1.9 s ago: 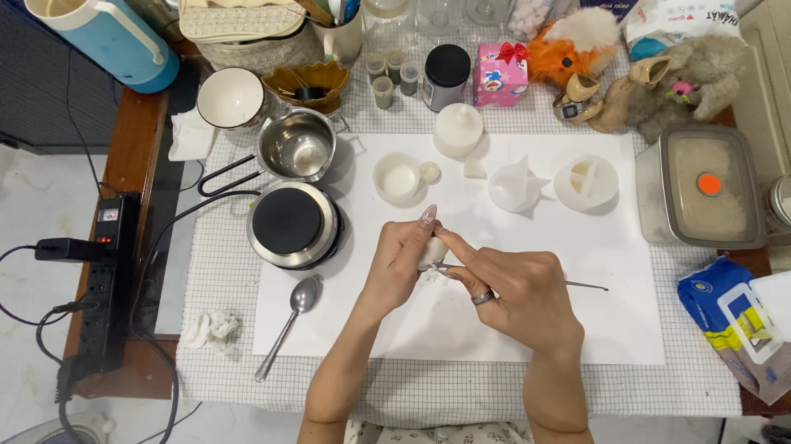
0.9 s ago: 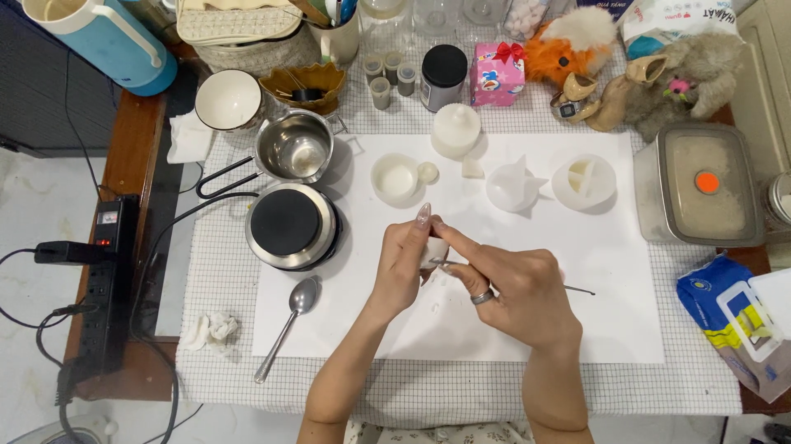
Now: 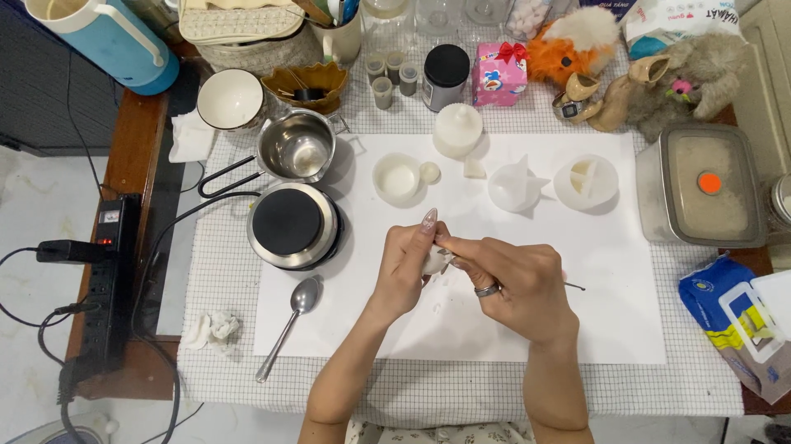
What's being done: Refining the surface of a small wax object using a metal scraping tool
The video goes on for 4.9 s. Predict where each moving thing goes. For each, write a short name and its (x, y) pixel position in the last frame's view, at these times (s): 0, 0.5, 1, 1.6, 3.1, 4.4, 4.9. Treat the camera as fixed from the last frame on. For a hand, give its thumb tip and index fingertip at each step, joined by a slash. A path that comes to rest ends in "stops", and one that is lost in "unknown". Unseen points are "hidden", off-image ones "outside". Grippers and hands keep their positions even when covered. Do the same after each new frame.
small white wax piece: (436, 259) (417, 254) (420, 255) (417, 247) (432, 223) (433, 233) (429, 242)
thin metal scraping tool: (455, 259) (435, 270) (440, 259) (435, 268) (477, 234) (469, 261) (466, 262)
left hand: (431, 220)/(450, 260) (403, 213)/(434, 254) (411, 213)/(433, 256) (402, 206)/(433, 247) (424, 213)/(455, 190) (477, 267)/(462, 219) (473, 263)/(459, 228)
right hand: (461, 258)/(441, 246) (441, 269)/(424, 235) (448, 262)/(429, 245) (436, 264)/(421, 229) (472, 237)/(469, 230) (481, 269)/(471, 260) (482, 263)/(473, 269)

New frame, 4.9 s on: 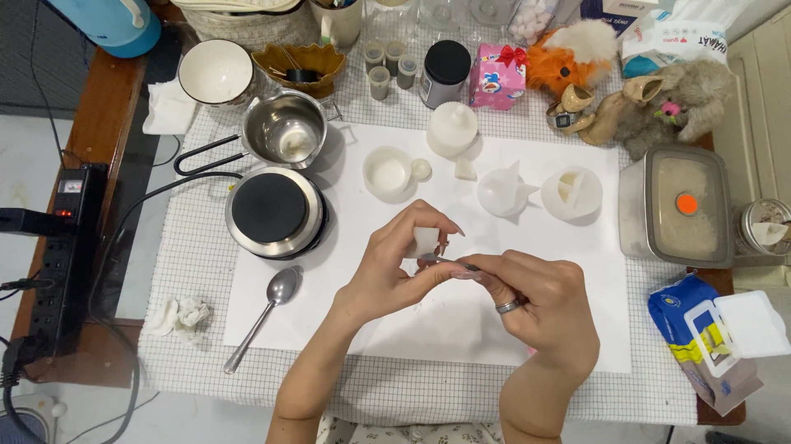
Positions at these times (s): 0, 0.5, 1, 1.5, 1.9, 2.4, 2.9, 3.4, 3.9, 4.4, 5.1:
small white wax piece: (424, 242) (420, 244) (422, 248) (421, 245) (419, 254) (421, 247) (426, 256) (422, 238) (429, 254) (429, 265) (427, 238)
left hand: (467, 266)/(456, 229) (463, 271)/(447, 237) (463, 274)/(442, 248) (466, 264)/(441, 238) (462, 271)/(436, 251) (463, 268)/(442, 240) (470, 274)/(442, 252) (459, 256)/(441, 231) (465, 268)/(444, 248) (470, 270)/(439, 269) (456, 259)/(447, 226)

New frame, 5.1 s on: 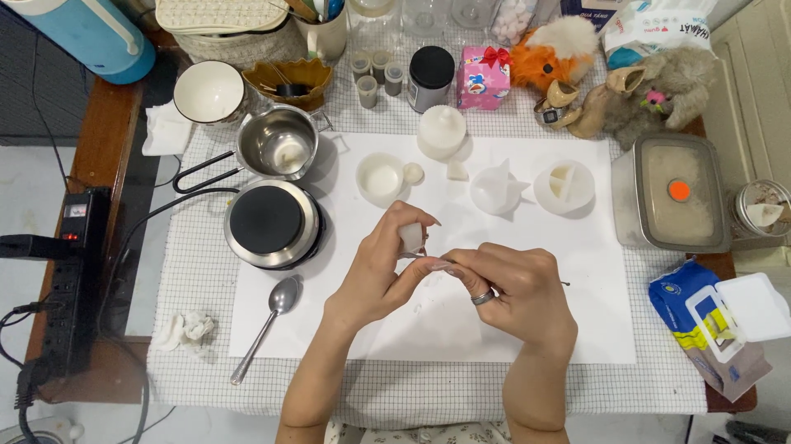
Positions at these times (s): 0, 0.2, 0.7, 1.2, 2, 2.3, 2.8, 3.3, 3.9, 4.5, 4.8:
small white wax piece: (412, 237) (421, 247) (414, 241) (424, 258) (404, 243) (408, 255) (413, 271) (404, 247) (407, 262) (405, 249) (403, 257)
thin metal scraping tool: (438, 259) (449, 262) (453, 263) (458, 269) (446, 262) (451, 268) (460, 268) (452, 263) stops
left hand: (441, 255)/(431, 224) (449, 261)/(445, 236) (449, 260)/(438, 228) (457, 273)/(446, 252) (447, 260)/(425, 236) (448, 268)/(430, 250) (457, 268)/(433, 274) (448, 259)/(424, 241) (448, 260)/(422, 259) (448, 263)/(426, 240) (447, 265)/(423, 245)
right hand: (451, 262)/(444, 264) (457, 263)/(447, 265) (460, 265)/(452, 267) (465, 270)/(457, 275) (458, 267)/(449, 272) (457, 270)/(451, 272) (465, 267)/(459, 270) (458, 264)/(452, 269) stops

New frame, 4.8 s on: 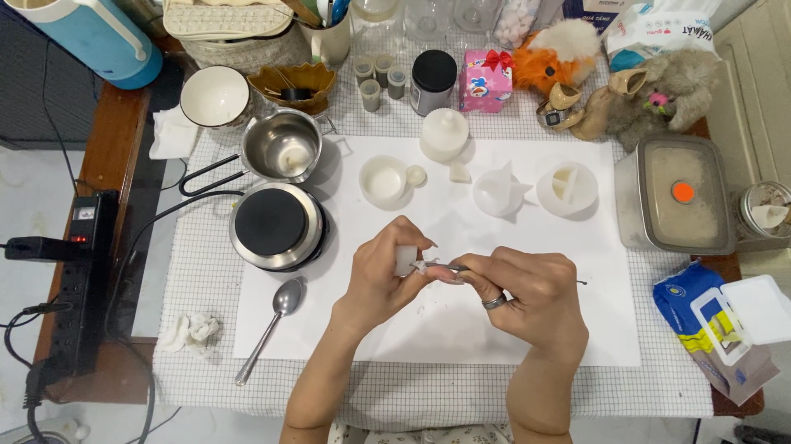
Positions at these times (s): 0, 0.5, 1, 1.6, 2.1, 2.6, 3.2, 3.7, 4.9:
small white wax piece: (405, 259) (408, 268) (406, 240) (411, 253) (411, 265) (402, 240) (405, 252) (403, 256) (397, 258)
left hand: (449, 267)/(425, 247) (454, 268)/(431, 262) (448, 254)/(427, 224) (449, 263)/(431, 249) (450, 258)/(428, 264) (447, 255)/(421, 231) (447, 261)/(423, 248) (443, 259)/(422, 253) (437, 251)/(416, 255)

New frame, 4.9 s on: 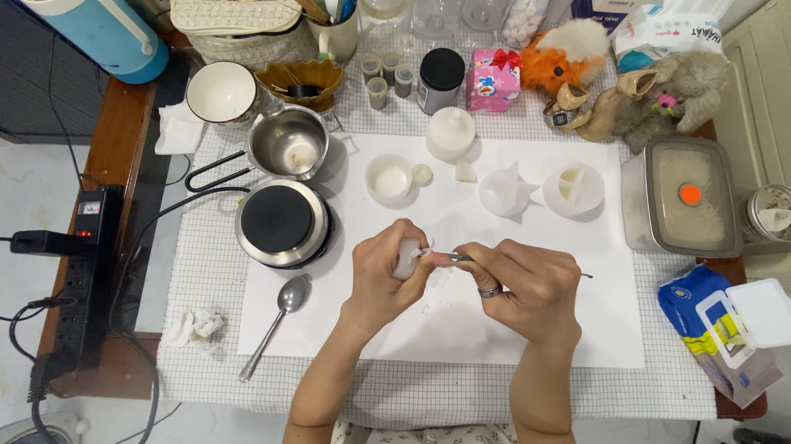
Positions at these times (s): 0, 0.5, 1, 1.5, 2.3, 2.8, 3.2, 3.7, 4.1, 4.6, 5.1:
thin metal scraping tool: (459, 257) (461, 247) (481, 255) (485, 261) (459, 272) (461, 268) (461, 266) (460, 262) (459, 261) (458, 260) (480, 246)
left hand: (447, 251)/(425, 255) (452, 247)/(429, 243) (437, 240)/(435, 238) (445, 244)/(441, 245) (454, 273)/(437, 248) (457, 271)/(436, 251) (455, 268)/(436, 253) (457, 263)/(434, 253) (454, 260)/(432, 255) (452, 260)/(431, 260) (449, 244)/(431, 230)
right hand: (465, 250)/(463, 256) (466, 246)/(462, 246) (487, 253)/(483, 250) (489, 258)/(485, 253) (465, 269)/(459, 264) (468, 262)/(463, 263) (468, 260)/(463, 259) (465, 257)/(460, 258) (465, 255)/(460, 257) (465, 256)/(461, 257) (483, 239)/(480, 235)

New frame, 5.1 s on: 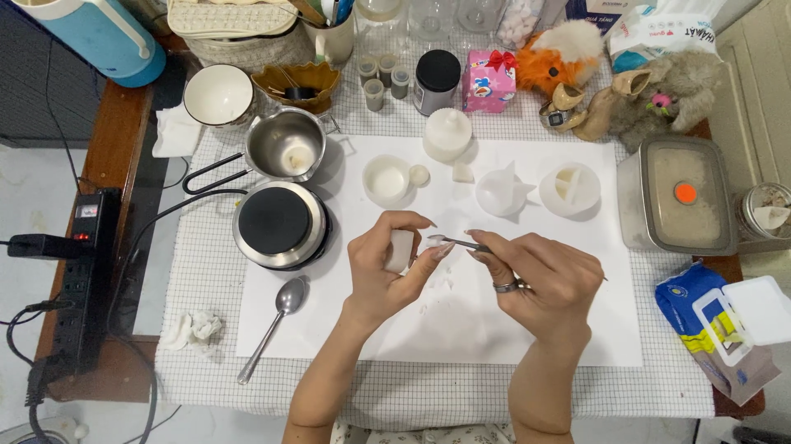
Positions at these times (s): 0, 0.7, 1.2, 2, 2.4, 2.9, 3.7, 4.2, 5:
small white wax piece: (399, 250) (413, 255) (416, 256) (411, 269) (402, 274) (400, 252) (416, 256) (410, 264) (409, 243)
thin metal scraping tool: (476, 247) (477, 273) (468, 275) (465, 274) (453, 266) (455, 273) (462, 270) (458, 268) (458, 263)
left hand: (445, 245)/(427, 231) (461, 301)/(444, 244) (454, 271)/(442, 240) (450, 269)/(435, 260) (440, 264)/(423, 270) (452, 274)/(424, 240) (447, 269)/(437, 246) (444, 268)/(431, 258) (444, 260)/(430, 226)
right hand: (479, 240)/(475, 236) (481, 270)/(480, 265) (471, 270)/(469, 266) (465, 268)/(465, 261) (454, 264)/(458, 256) (456, 268)/(456, 262) (463, 263)/(463, 264) (456, 265)/(457, 260) (458, 259)/(461, 257)

